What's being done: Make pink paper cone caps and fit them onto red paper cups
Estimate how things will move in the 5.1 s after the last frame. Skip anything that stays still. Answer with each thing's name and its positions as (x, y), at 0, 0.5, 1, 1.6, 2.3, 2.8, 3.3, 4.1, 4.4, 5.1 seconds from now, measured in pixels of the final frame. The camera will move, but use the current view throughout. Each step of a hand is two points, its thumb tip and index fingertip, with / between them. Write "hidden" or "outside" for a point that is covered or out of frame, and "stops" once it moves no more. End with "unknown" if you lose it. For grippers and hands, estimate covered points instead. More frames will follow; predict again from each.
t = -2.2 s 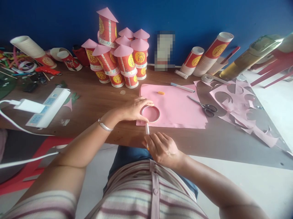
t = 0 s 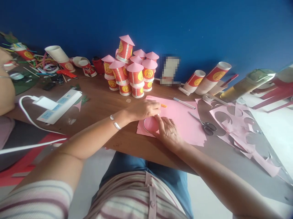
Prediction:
white marker with orange end: (159, 111) (144, 98) (155, 105) (156, 105) (151, 106) (142, 107) (137, 118) (141, 138) (142, 143) (146, 119)
left hand: (157, 110)/(157, 115) (150, 101)/(148, 101) (160, 108)/(156, 107) (160, 110)/(158, 109) (156, 110)/(152, 108) (146, 111)/(145, 111) (142, 120)/(141, 119) (138, 135)/(142, 136) (142, 139)/(145, 139) (156, 119)/(152, 113)

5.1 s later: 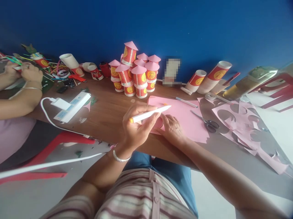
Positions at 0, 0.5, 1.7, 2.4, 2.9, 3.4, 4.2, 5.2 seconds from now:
white marker with orange end: hidden (178, 43) (204, 88) (212, 94) (206, 97) (205, 101) (188, 106) (204, 96)
orange marker cap: (166, 105) (166, 105) hidden (165, 90) (165, 93) (166, 97) (166, 101) (178, 98)
thin tape ring: (158, 123) (156, 120) (156, 120) (156, 120) (156, 120) (156, 120) (155, 120) (125, 104)
left hand: (158, 114)/(155, 108) (197, 44)/(196, 34) unknown
right hand: (156, 125)/(158, 114) (157, 123)/(160, 110) (184, 103)/(180, 108) (176, 107)/(174, 113) (174, 108)/(174, 115) (174, 110)/(170, 114) (177, 110)/(175, 114) (189, 103)/(186, 105)

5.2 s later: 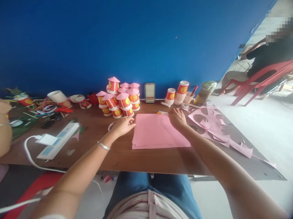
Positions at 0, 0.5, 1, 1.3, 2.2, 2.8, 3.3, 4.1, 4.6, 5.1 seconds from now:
pink paper sheet: (159, 130) (159, 130) (160, 130) (161, 130) (159, 132) (159, 128) (161, 123) (160, 124) (162, 123) (161, 118)
black-handled scissors: (189, 127) (189, 127) (189, 127) (189, 127) (189, 127) (189, 127) (189, 127) (192, 129) (187, 150) (161, 154)
left hand: (135, 125)/(134, 123) (138, 119)/(136, 121) (141, 120)/(136, 121) (146, 127)/(138, 128) (140, 129)/(136, 127) (143, 127)/(143, 124) (147, 126)/(149, 123) (147, 129)/(150, 126) (151, 129)/(153, 122) (152, 123)/(153, 121)
right hand: (170, 115)/(169, 116) (173, 113)/(172, 114) (173, 114)/(173, 114) (174, 114)/(173, 113) (174, 115)/(172, 111) (180, 114)/(177, 112) (195, 136)/(190, 131) (200, 133)/(195, 128) (194, 156)/(189, 148) (162, 161)/(153, 159)

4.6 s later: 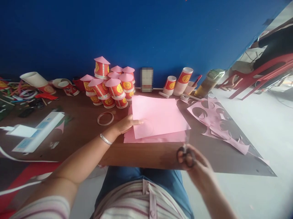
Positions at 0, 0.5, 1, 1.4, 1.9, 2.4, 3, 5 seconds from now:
pink paper sheet: (158, 116) (157, 111) (157, 112) (154, 108) (152, 108) (152, 105) (157, 113) hidden
black-handled scissors: (185, 152) (154, 156) (149, 140) (148, 135) (149, 136) (149, 134) (158, 140) (154, 117)
left hand: (145, 122)/(148, 114) (146, 116)/(148, 113) (145, 115)/(148, 108) (142, 114)/(145, 108) (144, 114)/(146, 109) (144, 113)/(144, 111) (147, 120)/(148, 119) unknown
right hand: (190, 155)/(185, 144) (154, 159)/(145, 156) (147, 139)/(141, 140) (147, 134)/(141, 137) (149, 135)/(142, 137) (148, 134)/(142, 138) (155, 146)/(155, 141) (154, 124)/(148, 116)

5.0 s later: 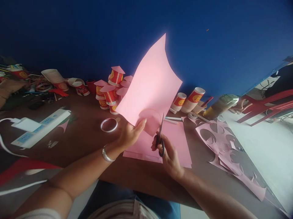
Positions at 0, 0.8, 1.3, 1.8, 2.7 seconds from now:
pink paper sheet: hidden (146, 86) (144, 85) (149, 91) (157, 102)
right hand: (160, 143)/(154, 132) (158, 144)/(153, 136) (159, 142)/(154, 137) (160, 141)/(154, 139) (160, 141)/(155, 135)

